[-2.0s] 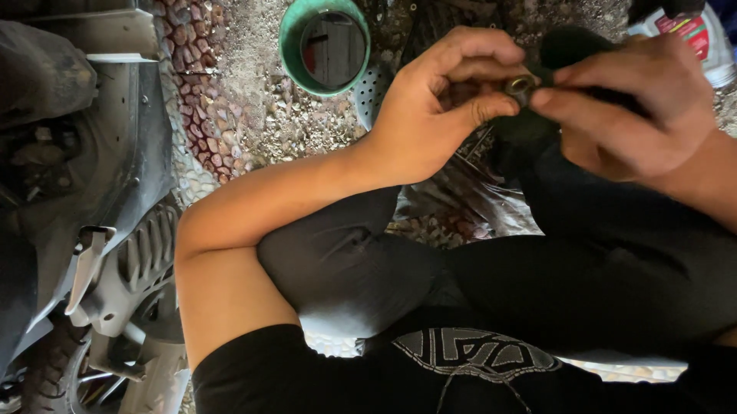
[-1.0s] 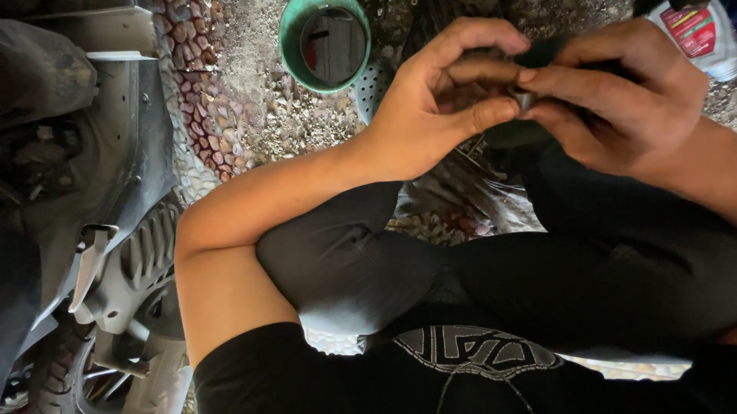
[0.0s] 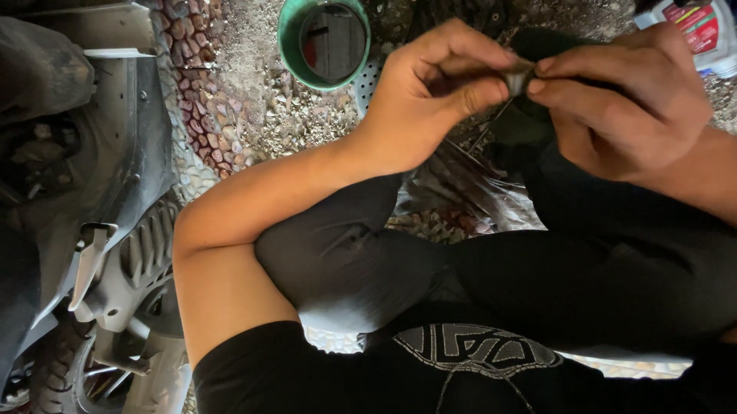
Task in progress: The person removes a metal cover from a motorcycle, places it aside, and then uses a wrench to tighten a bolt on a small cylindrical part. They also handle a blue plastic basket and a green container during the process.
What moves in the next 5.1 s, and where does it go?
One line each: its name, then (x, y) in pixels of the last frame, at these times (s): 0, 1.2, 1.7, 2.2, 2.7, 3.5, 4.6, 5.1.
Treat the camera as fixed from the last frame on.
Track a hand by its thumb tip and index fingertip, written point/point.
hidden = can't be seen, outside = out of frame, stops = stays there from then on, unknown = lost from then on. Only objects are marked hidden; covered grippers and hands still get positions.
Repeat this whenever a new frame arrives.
small metal cylindrical roller: (519, 78) (514, 69) (520, 79) (517, 78) (516, 81) (521, 79) (522, 94) (527, 100)
dark green rag: (539, 98) (533, 107) (529, 113) (546, 108) (539, 110) (560, 101) (551, 97) (555, 114)
left hand: (497, 97)/(498, 74) (490, 76)/(508, 53) (494, 88)/(509, 63) (502, 92)/(508, 65) (501, 94)/(512, 67) (504, 90)/(515, 66) (515, 111)/(515, 42) (514, 106)/(536, 80)
right hand: (559, 82)/(539, 86) (559, 86)/(573, 76) (550, 84)/(547, 72) (535, 92)/(543, 70) (561, 85)/(601, 65) (533, 104)/(559, 89) (519, 117)/(536, 81) (529, 112)/(546, 80)

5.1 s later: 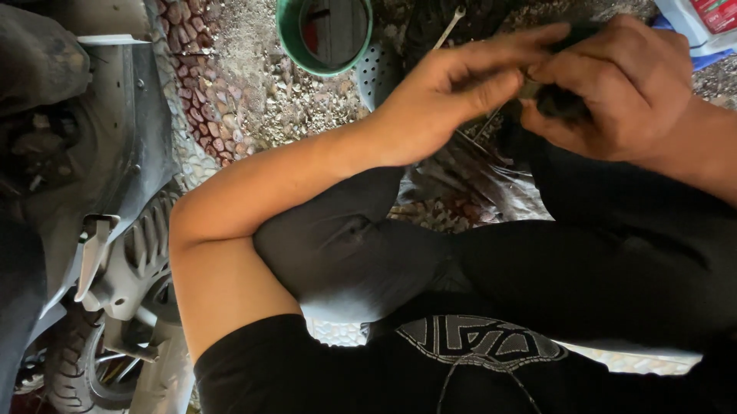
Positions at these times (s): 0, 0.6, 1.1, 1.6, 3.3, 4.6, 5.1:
small metal cylindrical roller: (529, 84) (525, 67) (527, 82) (519, 84) hidden hidden hidden
dark green rag: (558, 98) (537, 114) (549, 124) (532, 110) hidden outside outside
silver combination wrench: (444, 34) (444, 34) (444, 34) (444, 34) hidden hidden (536, 3)
left hand: (515, 91)/(538, 61) (509, 75)/(511, 94) (520, 106)/(544, 54) (516, 112)/(521, 68) (465, 33)/(462, 20) (445, 49)/(438, 32) outside
right hand: (531, 96)/(548, 62) (524, 96)/(535, 60) (541, 91)/(538, 59) (585, 70)/(608, 53) unknown

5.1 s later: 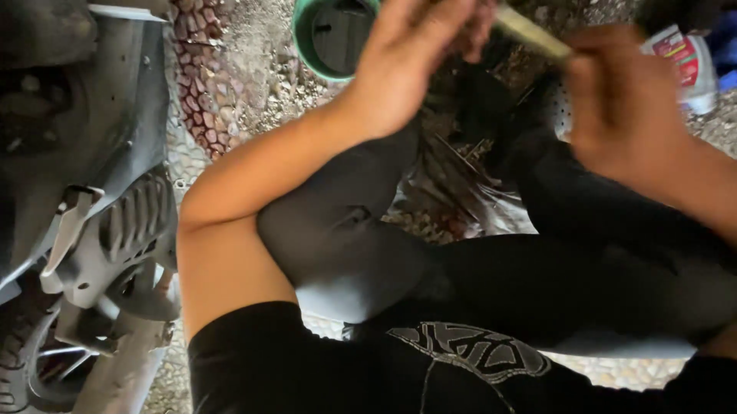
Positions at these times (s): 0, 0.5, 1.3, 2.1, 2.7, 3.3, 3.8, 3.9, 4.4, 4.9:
small metal cylindrical roller: hidden hidden (524, 82) (524, 80) (522, 76) (521, 72) (513, 57) (516, 65) (512, 56) (519, 46)
silver combination wrench: (547, 41) (646, 92) (635, 132) (598, 105) (586, 100) (586, 99) (585, 96) (580, 97) (582, 91) (614, 84)
left hand: (454, 4)/(480, 6) (522, 66)/(564, 47) (510, 107)/(502, 78) (507, 99)/(503, 70) (514, 105)/(517, 62) (508, 93)/(526, 55) (510, 91)/(517, 44) (510, 94)/(519, 53) (508, 77)/(513, 42) (495, 65)/(511, 23)
right hand: (563, 70)/(567, 60) (700, 98)/(692, 90) (625, 124)/(619, 99) (599, 118)/(608, 103) (584, 118)/(583, 87) (602, 115)/(586, 81) (584, 109)/(566, 98) (582, 113)/(566, 108) (584, 101)/(570, 95) (619, 95)/(614, 69)

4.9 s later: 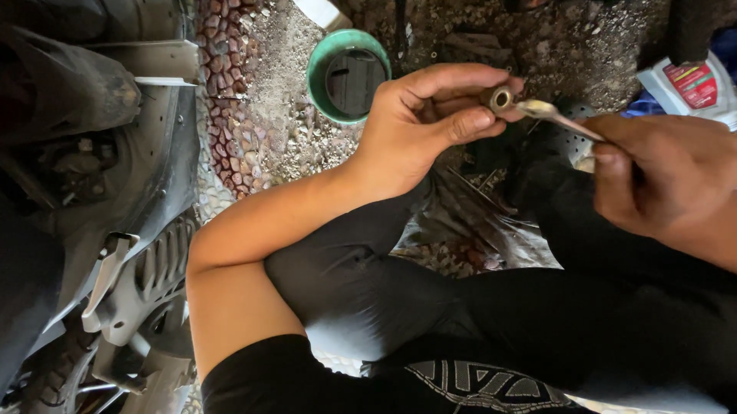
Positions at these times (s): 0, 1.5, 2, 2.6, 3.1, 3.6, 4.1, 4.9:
small metal cylindrical roller: (501, 100) (515, 146) (509, 154) (516, 151) (511, 156) (505, 159) (520, 144) (527, 164)
silver combination wrench: (593, 136) hidden hidden (641, 201) (629, 213) (640, 196) (641, 160) (649, 159)
left hand: (479, 117)/(493, 79) (499, 171)/(484, 146) (501, 176)/(487, 149) (499, 173)/(489, 149) (503, 173)/(483, 158) (499, 175)/(500, 142) (512, 164)/(502, 132) (513, 173)/(515, 156)

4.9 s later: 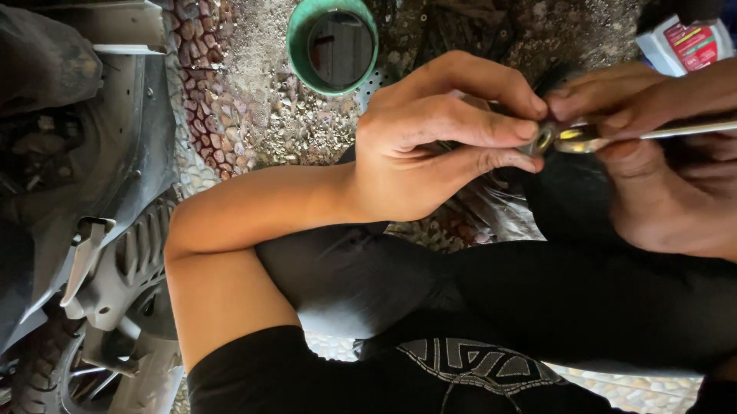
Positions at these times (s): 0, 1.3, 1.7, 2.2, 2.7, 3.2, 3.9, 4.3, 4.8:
small metal cylindrical roller: (537, 140) (525, 139) (539, 143) (546, 142) (548, 146) (558, 153) (541, 139) (537, 140) (535, 134)
silver combination wrench: (679, 131) (664, 186) (666, 214) (673, 200) (676, 225) (698, 190) (680, 173) (669, 196) (666, 242)
left hand: (519, 150)/(523, 132) (522, 167)/(533, 116) (521, 160)/(546, 116) (518, 151)/(537, 120) (523, 158)/(543, 128) (532, 164)/(556, 139) (511, 152)/(525, 125) (505, 155)/(516, 131) (509, 145)/(515, 125)
right hand: (613, 148)/(610, 117) (570, 151)/(598, 141) (561, 173)/(589, 161) (578, 183)/(593, 157) (587, 192)/(604, 163) (601, 197)/(599, 166) (590, 165)/(598, 152) (571, 164)/(590, 149) (556, 179)/(572, 159)

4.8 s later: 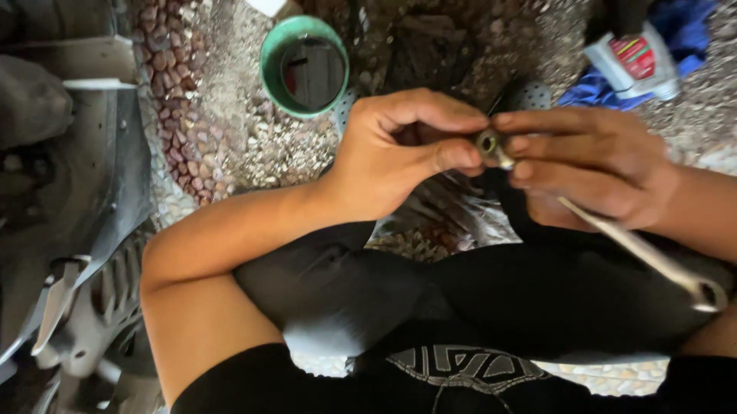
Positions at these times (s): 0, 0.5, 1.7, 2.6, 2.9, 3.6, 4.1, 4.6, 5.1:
small metal cylindrical roller: (488, 144) (489, 141) (489, 150) (492, 150) (491, 148) (483, 113) (483, 115) (461, 89) (481, 112)
silver combination wrench: (610, 230) (605, 214) (596, 235) (593, 221) (593, 226) (598, 191) (589, 166) (594, 157) (592, 141)
left hand: (467, 155)/(470, 137) (466, 154)/(467, 137) (469, 162)/(468, 147) (471, 159)/(482, 136) (472, 160)/(480, 141) (475, 136)/(485, 102) (468, 129)/(475, 107) (460, 113)/(463, 71) (471, 136)/(476, 95)
right hand: (512, 182)/(523, 164) (517, 172)/(525, 154) (518, 173)/(523, 167) (515, 169)/(516, 165) (512, 175)/(515, 169) (518, 142)/(535, 132) (505, 128)/(519, 119) (514, 118)/(523, 108) (509, 114)/(519, 101)

